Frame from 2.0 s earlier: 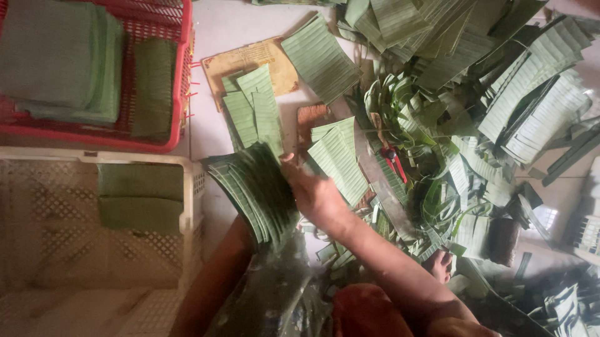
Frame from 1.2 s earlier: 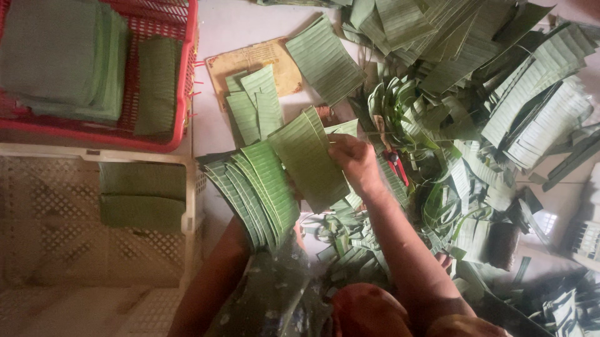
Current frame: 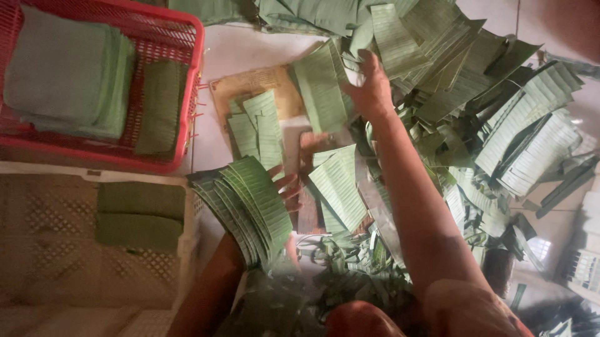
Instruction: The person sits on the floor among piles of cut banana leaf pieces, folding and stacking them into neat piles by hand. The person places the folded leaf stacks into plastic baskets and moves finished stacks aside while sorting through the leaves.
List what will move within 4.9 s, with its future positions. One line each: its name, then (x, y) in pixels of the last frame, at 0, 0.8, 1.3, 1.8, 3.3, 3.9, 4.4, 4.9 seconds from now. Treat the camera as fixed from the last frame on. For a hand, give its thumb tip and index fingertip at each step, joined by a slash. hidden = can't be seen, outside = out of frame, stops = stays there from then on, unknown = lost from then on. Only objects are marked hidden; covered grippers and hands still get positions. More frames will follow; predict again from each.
wide banana leaf piece: (321, 89) (318, 77) stops
narrow banana leaf piece: hidden hidden (274, 177) (278, 139) (272, 129) stops
rectangular banana leaf piece: hidden hidden hidden hidden (287, 184) (278, 180) (292, 189) (338, 188)
left hand: (255, 182)/(280, 166) (253, 180)/(281, 164) (267, 210)/(289, 208) (257, 197)/(281, 181) (251, 195)/(278, 179) (251, 196)/(279, 180) (256, 200)/(285, 190) (250, 179)/(285, 166)
right hand: (343, 83)/(358, 46) (278, 209)/(283, 177) (282, 197)/(291, 168) (288, 137)/(291, 117) (349, 167)/(354, 157) (275, 221)/(282, 188) (301, 189)/(305, 179) (347, 174)/(353, 171)

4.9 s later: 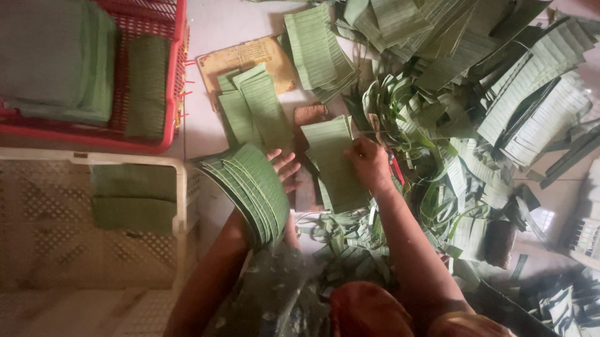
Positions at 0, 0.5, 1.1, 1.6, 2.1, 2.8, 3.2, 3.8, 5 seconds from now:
bunch of cut banana leaf pieces: (247, 192) (254, 190) (247, 190) (247, 191) (250, 192) (243, 199) (246, 197) (253, 190) (259, 186)
rectangular banana leaf piece: (336, 164) (340, 147) (340, 147) (340, 147) hidden hidden hidden hidden hidden
rectangular banana leaf piece: hidden hidden (291, 165) (297, 164) (301, 166) (286, 98) (250, 98) stops
rectangular banana leaf piece: hidden hidden hidden hidden hidden (275, 183) (272, 173) (328, 165) (353, 149)
left hand: (246, 159)/(282, 145) (255, 161)/(287, 146) (252, 166)/(275, 154) (257, 170)/(275, 163) (271, 190)/(285, 191) (282, 210)/(289, 219) (282, 196)/(291, 199) (276, 172)/(289, 167) (271, 169)/(288, 152)
right hand: (346, 151)/(352, 148) (341, 154)/(349, 137) (306, 170)/(303, 155) (315, 157)/(313, 145) (319, 130)/(319, 128) (300, 57)/(301, 53) (278, 146)/(286, 125) (336, 166)/(350, 135) (300, 177)/(301, 157)

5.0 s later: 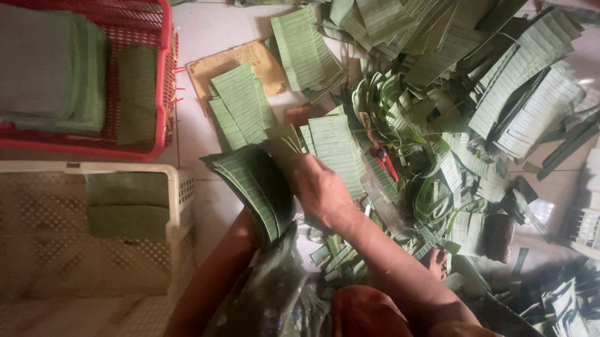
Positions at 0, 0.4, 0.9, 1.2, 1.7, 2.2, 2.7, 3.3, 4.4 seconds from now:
bunch of cut banana leaf pieces: (255, 189) (251, 188) (247, 189) (248, 189) (256, 187) (249, 191) stops
broad banana leaf sheets: (286, 150) (280, 154) (305, 169) (304, 170) (281, 179) (291, 168) (290, 166) (311, 51) (300, 45)
left hand: (266, 171)/(283, 154) (260, 166)/(278, 147) (252, 168)/(273, 150) (255, 170)/(278, 153) (259, 167)/(283, 151) (253, 172)/(277, 157) (247, 168)/(274, 152) (242, 166)/(271, 149) (256, 174)/(280, 151)
right hand: (294, 178)/(294, 158) (269, 208)/(285, 162) (313, 156)/(311, 153) (313, 154)/(313, 148) (270, 195)/(277, 145) (292, 172)/(305, 138) (312, 164)/(311, 142) (326, 40)/outside (358, 140)/(357, 128)

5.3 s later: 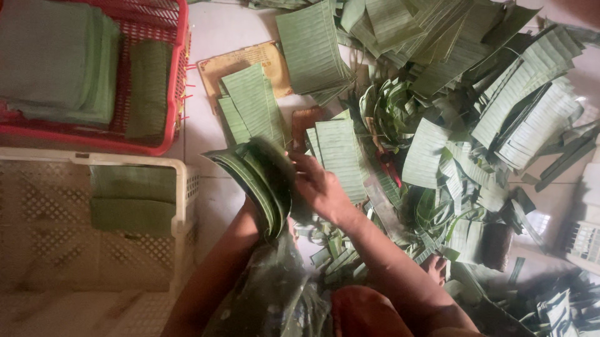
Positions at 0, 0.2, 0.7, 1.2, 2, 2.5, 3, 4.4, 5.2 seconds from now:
short ribbed banana leaf piece: hidden hidden hidden hidden hidden hidden (281, 167) (451, 156) (425, 161)
broad banana leaf sheet: hidden (284, 156) (292, 166) (298, 168) (310, 49) stops
left hand: (277, 159)/(291, 156) (277, 159)/(292, 149) (264, 157)/(283, 148) (261, 155)/(283, 146) (245, 157)/(277, 141) (245, 170)/(272, 152) unknown
right hand: (294, 181)/(292, 154) (282, 191)/(303, 143) (311, 171)/(313, 143) (317, 160)/(315, 147) (283, 122)/(289, 92) (279, 175)/(275, 149) (293, 173)/(289, 160) (462, 158)/(485, 148) (442, 172)/(443, 152)

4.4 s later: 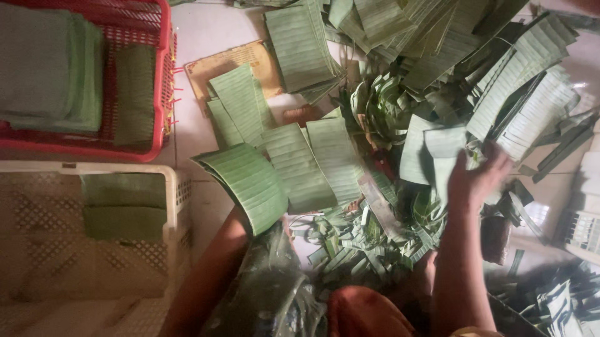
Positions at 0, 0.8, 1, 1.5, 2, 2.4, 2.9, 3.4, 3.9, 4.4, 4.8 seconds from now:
bunch of cut banana leaf pieces: hidden hidden hidden hidden (248, 183) (246, 187) (238, 188) (238, 187) (240, 187) (234, 191) (234, 191)
short ribbed banana leaf piece: (446, 150) (420, 156) (404, 150) (431, 166) stops
wide banana leaf piece: hidden hidden hidden hidden (271, 156) (269, 155) (274, 130) (296, 47) stops
narrow banana leaf piece: hidden hidden hidden hidden hidden hidden hidden hidden (264, 145) (255, 151) (312, 135)
right hand: (458, 151)/(481, 140) (438, 166)/(438, 146) (434, 165)/(434, 142) (314, 170)/(327, 137) (269, 189)/(268, 157) (273, 186)/(273, 163) (294, 138)/(297, 131) (309, 79)/(315, 67) (277, 174)/(288, 137) (269, 171)/(274, 150) (331, 125)/(333, 115)

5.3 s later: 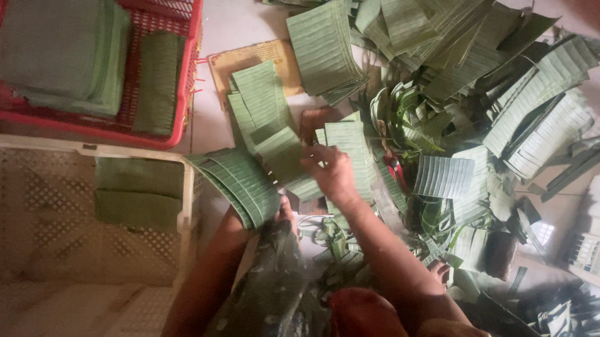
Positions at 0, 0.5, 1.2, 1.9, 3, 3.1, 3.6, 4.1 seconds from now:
bunch of cut banana leaf pieces: (239, 185) (244, 180) (248, 177) (241, 184) (263, 181) (266, 179) (264, 175) (267, 171)
narrow banana leaf piece: (289, 163) (344, 169) (325, 51) (325, 51) (325, 51) (325, 51) (325, 51) hidden
tapered banana leaf piece: hidden hidden hidden (279, 121) (262, 94) stops
ribbed banana leaf piece: hidden hidden hidden hidden hidden hidden (299, 139) (338, 75)
left hand: (253, 168)/(273, 153) (249, 152)/(279, 139) (258, 149)/(281, 130) (250, 156)/(266, 142) (238, 163)/(272, 148) (228, 159)/(274, 150) (223, 156)/(267, 142) (223, 152)/(267, 137)
right hand: (306, 164)/(308, 152) (357, 156)/(359, 152) (296, 124)/(293, 96) (289, 105)/(287, 92) (270, 179)/(276, 160) (284, 164)/(285, 154) (308, 134)/(308, 129) (339, 66)/(346, 48)

